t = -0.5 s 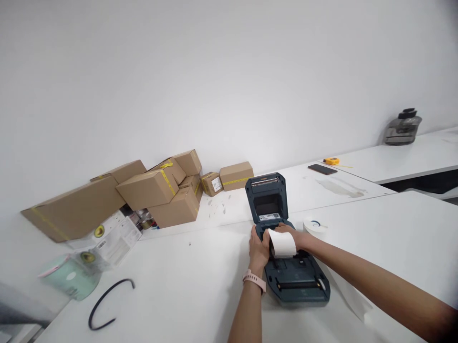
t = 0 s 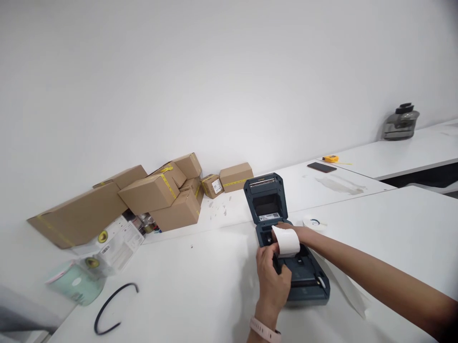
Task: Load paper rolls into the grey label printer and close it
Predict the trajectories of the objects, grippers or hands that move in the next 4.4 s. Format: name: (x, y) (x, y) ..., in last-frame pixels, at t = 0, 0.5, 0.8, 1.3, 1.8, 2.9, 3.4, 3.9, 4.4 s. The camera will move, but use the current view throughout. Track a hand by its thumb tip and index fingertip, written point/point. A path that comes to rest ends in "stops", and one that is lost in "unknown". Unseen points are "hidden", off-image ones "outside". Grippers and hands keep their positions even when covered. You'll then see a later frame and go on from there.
small white paper roll: (286, 242) (287, 247) (286, 255) (284, 253) hidden hidden hidden hidden (285, 254)
left hand: (280, 267)/(282, 248) (286, 263)/(291, 268) (291, 280)/(296, 278) (299, 303)/(311, 309) (304, 315)/(315, 313) (301, 306)/(312, 312) (281, 307)/(268, 283) (249, 256)/(250, 240) (268, 234)/(259, 226)

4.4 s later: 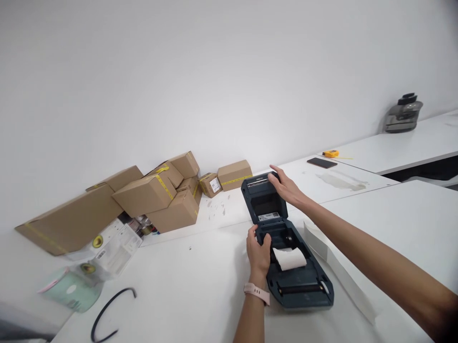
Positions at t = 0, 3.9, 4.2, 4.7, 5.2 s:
grey label printer: (286, 250) (285, 252) (286, 253) (293, 259) (292, 260)
large white label roll: (312, 230) (281, 247) stops
left hand: (268, 235)/(258, 227) (263, 236)/(263, 232) (263, 240)/(259, 234) (248, 251)/(246, 240) (278, 267)/(258, 260)
right hand: (269, 174)/(269, 165) (285, 261)/(275, 241) (279, 161)/(265, 167) (307, 250)/(298, 245) (316, 267)/(314, 245)

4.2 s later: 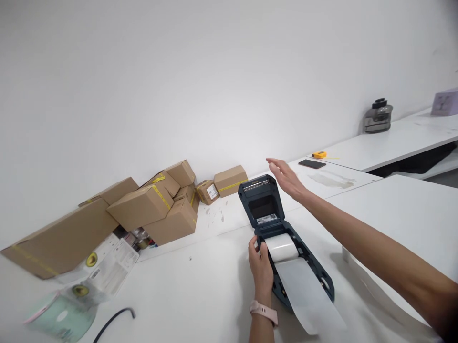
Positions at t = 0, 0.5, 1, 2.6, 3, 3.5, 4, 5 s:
grey label printer: (286, 253) (292, 257) (292, 259) (289, 258) (292, 260) (291, 256) (289, 251) (289, 253)
left hand: (262, 242)/(258, 237) (249, 253)/(247, 244) (279, 268)/(259, 263) (266, 308)/(275, 311) (273, 285)/(261, 271) (265, 272)/(257, 257) (259, 233)/(257, 230) (259, 238)/(250, 229)
right hand: (272, 164)/(259, 171) (304, 247)/(295, 243) (315, 264)/(312, 243) (305, 275)/(290, 265) (324, 274)/(309, 249) (324, 265)/(309, 241) (266, 179)/(264, 169) (288, 263)/(273, 246)

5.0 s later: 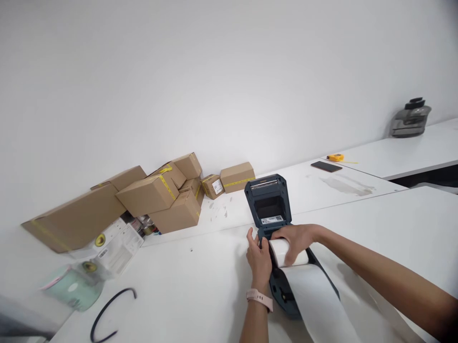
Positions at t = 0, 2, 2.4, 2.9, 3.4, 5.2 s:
large white label roll: (288, 252) (319, 233) stops
left hand: (262, 238)/(253, 228) (264, 238)/(256, 231) (270, 236)/(259, 227) (288, 272)/(280, 247) (301, 299)/(311, 311) unknown
right hand: (291, 268)/(276, 247) (286, 261)/(282, 255) (276, 252)/(274, 246) (278, 254)/(274, 247) (274, 217)/(271, 219) (344, 311)/(324, 276)

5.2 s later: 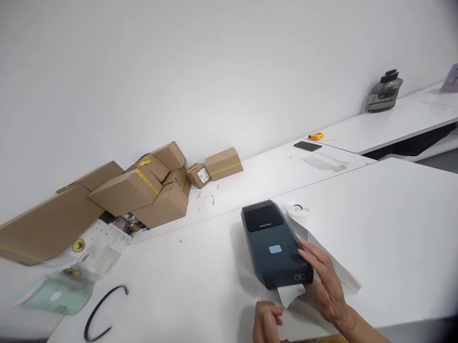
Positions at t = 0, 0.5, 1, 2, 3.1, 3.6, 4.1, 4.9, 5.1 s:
grey label printer: (275, 246) (275, 247) (272, 246) (274, 239) stops
small white paper roll: hidden hidden hidden (268, 239) (265, 243) (289, 241) (325, 238) (335, 241) (335, 241)
right hand: (315, 284)/(299, 255) (310, 278)/(294, 256) (285, 263)/(273, 251) (267, 184)/(268, 166) (266, 242)/(267, 241) unknown

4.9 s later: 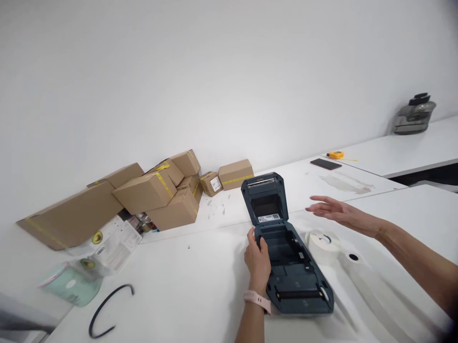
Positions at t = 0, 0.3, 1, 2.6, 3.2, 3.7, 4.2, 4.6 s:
large white label roll: (324, 247) (324, 247) (337, 248) (348, 271) (282, 254) stops
right hand: (324, 215)/(310, 204) (327, 229)/(302, 218) (348, 260)/(348, 251) (319, 268)/(304, 240) (290, 271)/(277, 255) unknown

